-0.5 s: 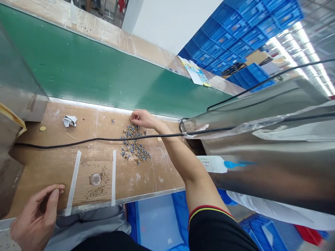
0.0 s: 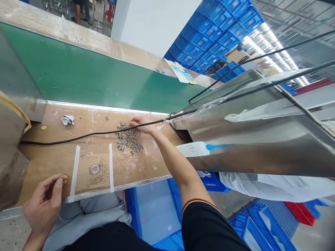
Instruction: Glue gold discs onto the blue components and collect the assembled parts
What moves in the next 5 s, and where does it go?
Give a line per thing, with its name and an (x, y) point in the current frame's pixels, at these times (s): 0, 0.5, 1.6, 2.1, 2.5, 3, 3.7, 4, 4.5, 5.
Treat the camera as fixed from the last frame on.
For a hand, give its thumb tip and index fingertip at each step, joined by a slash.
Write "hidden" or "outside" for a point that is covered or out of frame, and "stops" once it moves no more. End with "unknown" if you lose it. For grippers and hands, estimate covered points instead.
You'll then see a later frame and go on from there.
pile of small blue and gold components: (129, 137) (128, 143) (125, 143) (132, 147) stops
small gold disc: hidden hidden outside (69, 226) (75, 215) (73, 200) (71, 185) stops
small blue component: hidden hidden hidden hidden (129, 162) (128, 167) (98, 171) stops
right hand: (132, 123)/(132, 125) (106, 128)/(107, 129) (125, 145)/(121, 137) (143, 165)/(138, 161) (131, 163)/(128, 162) (129, 170)/(128, 167) (103, 172)/(98, 173) stops

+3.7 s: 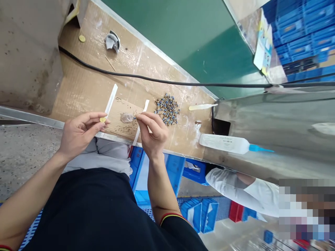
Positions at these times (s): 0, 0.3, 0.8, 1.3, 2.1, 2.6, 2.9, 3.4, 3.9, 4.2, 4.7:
small gold disc: (103, 119) (103, 120) (103, 120) (103, 120) (103, 120) (109, 128) (117, 136) (120, 141) (121, 141) (121, 145) (120, 146)
small blue component: (135, 116) (135, 117) (132, 118) (133, 118) (134, 117) (143, 121) (130, 137) (125, 140) (124, 143) (123, 145) (122, 146)
left hand: (106, 123)/(107, 116) (106, 123)/(107, 116) (107, 124)/(107, 116) (106, 124)/(107, 116) (106, 124)/(107, 116) (112, 130)/(114, 122) (121, 140)/(123, 129) (121, 144)/(128, 134) (120, 146)/(128, 134) (122, 149)/(131, 135) (120, 149)/(129, 139)
right hand: (141, 119)/(133, 118) (141, 119)/(134, 117) (139, 121)/(131, 118) (140, 120)/(133, 119) (141, 118)/(134, 115) (149, 122)/(144, 118) (136, 138)/(133, 136) (132, 141)/(128, 139) (131, 143)/(126, 142) (131, 148)/(125, 146) (132, 150)/(123, 148)

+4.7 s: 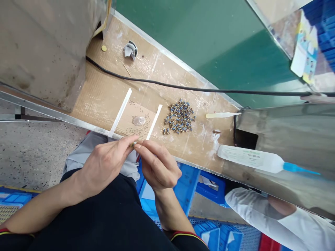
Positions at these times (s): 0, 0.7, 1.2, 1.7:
small gold disc: (132, 145) (142, 153) (142, 149) (177, 161)
small blue component: (134, 145) (143, 156) (142, 152) (177, 160)
left hand: (131, 148)/(141, 139) (135, 152)/(150, 141) (142, 150)/(139, 134) (152, 162)/(148, 139)
right hand: (143, 150)/(136, 146) (143, 151)/(145, 151) (149, 153)/(144, 147) (178, 162)/(173, 159)

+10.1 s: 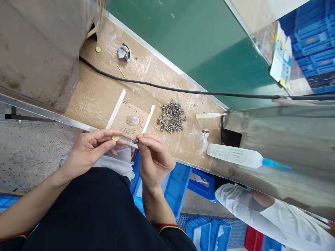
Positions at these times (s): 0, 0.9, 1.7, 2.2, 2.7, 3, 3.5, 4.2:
small gold disc: (116, 138) (118, 142) (122, 144) (124, 148) (127, 153) (128, 155) (132, 149) (170, 159)
small blue component: (135, 141) (123, 143) (123, 144) (126, 146) (125, 151) (127, 152) (133, 149) (170, 158)
left hand: (119, 141)/(123, 132) (121, 143)/(122, 139) (118, 145)/(127, 141) (122, 146)/(129, 141) (123, 147)/(130, 146) (122, 146)/(130, 146) (128, 145)/(133, 141) (147, 159)/(142, 143)
right hand: (139, 142)/(138, 141) (128, 145)/(124, 143) (126, 148)/(123, 145) (129, 153)/(128, 152) (124, 159)/(128, 157) (131, 146)/(132, 144) (136, 146)/(138, 145) (170, 159)/(168, 157)

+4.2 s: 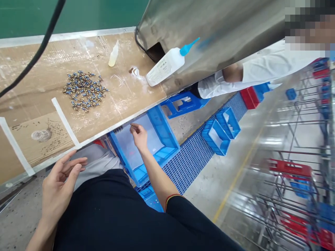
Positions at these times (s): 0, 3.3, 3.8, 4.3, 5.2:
right hand: (130, 128)/(129, 126) (46, 142)/(45, 141) (45, 142)/(43, 144) (47, 140)/(46, 142) (47, 142)/(46, 143)

